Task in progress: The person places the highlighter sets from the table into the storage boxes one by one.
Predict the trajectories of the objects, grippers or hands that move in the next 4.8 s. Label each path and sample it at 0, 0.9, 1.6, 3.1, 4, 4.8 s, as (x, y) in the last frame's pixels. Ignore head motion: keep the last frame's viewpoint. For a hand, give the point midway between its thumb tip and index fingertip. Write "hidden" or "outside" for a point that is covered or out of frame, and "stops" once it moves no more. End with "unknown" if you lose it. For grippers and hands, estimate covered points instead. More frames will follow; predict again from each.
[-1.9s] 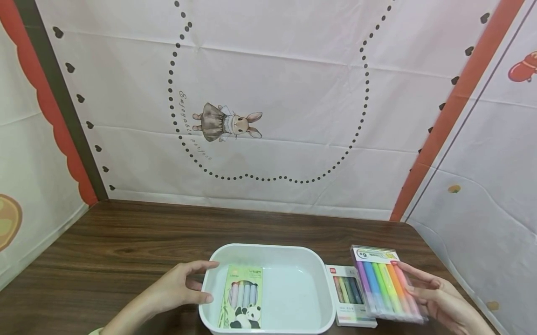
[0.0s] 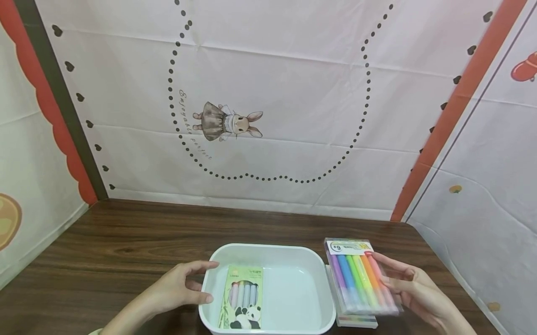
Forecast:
clear pack of neon highlighters: (361, 276) (348, 273) hidden (322, 278) (314, 280) (310, 283)
right hand: (375, 269) (362, 264) unknown

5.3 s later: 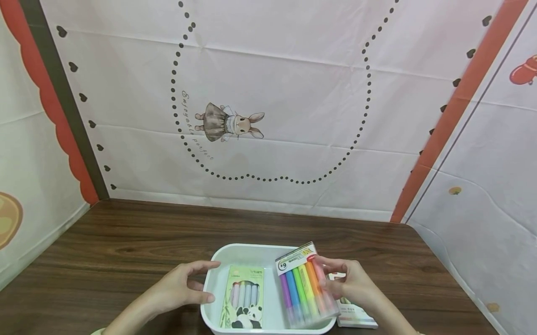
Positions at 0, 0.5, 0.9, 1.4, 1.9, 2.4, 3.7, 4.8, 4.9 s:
clear pack of neon highlighters: (306, 285) (304, 286) (302, 287) (298, 288) (294, 289) (294, 289) (284, 297) stops
right hand: (313, 272) (309, 275) (306, 275) (302, 276) (299, 278) (306, 277) (309, 277) (333, 273) (334, 274)

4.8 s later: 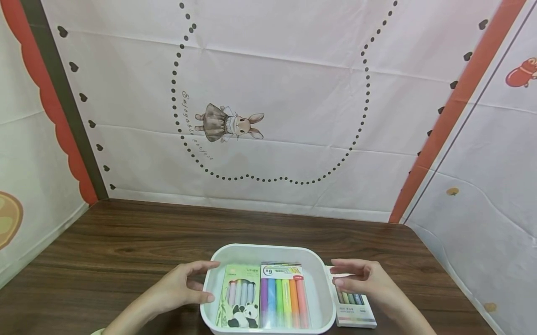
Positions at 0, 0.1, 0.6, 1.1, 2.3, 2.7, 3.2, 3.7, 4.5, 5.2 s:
right hand: (332, 273) (334, 274) (341, 275) (347, 275) (352, 278) (355, 280) (356, 282) (358, 285) (357, 288) (357, 296)

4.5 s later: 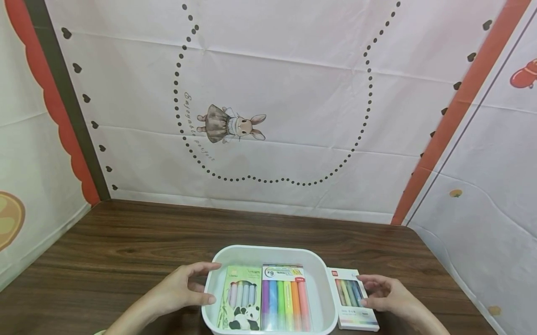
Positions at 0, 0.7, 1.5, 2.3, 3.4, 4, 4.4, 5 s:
right hand: (359, 291) (359, 298) (360, 307) (359, 311) (362, 319) stops

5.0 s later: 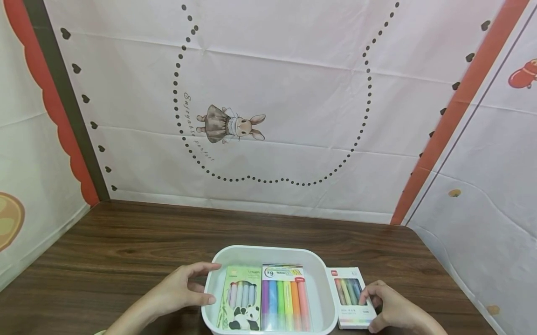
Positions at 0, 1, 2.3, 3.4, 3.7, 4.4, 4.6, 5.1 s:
white box of highlighters with red logo: (353, 297) (353, 296) (356, 293) (358, 289) (359, 289) (358, 286) stops
right hand: (366, 321) (360, 298) (362, 293) (367, 289) (366, 287) stops

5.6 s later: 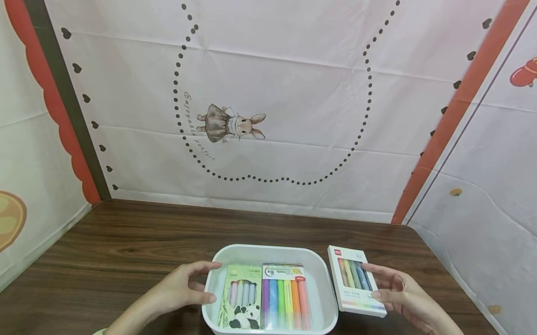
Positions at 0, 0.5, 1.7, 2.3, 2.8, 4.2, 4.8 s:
white box of highlighters with red logo: (357, 281) (354, 276) (345, 270) (339, 270) (332, 270) (318, 273) (311, 274)
right hand: (367, 281) (365, 276) (356, 271) (349, 271) (343, 270) (326, 272) (320, 273)

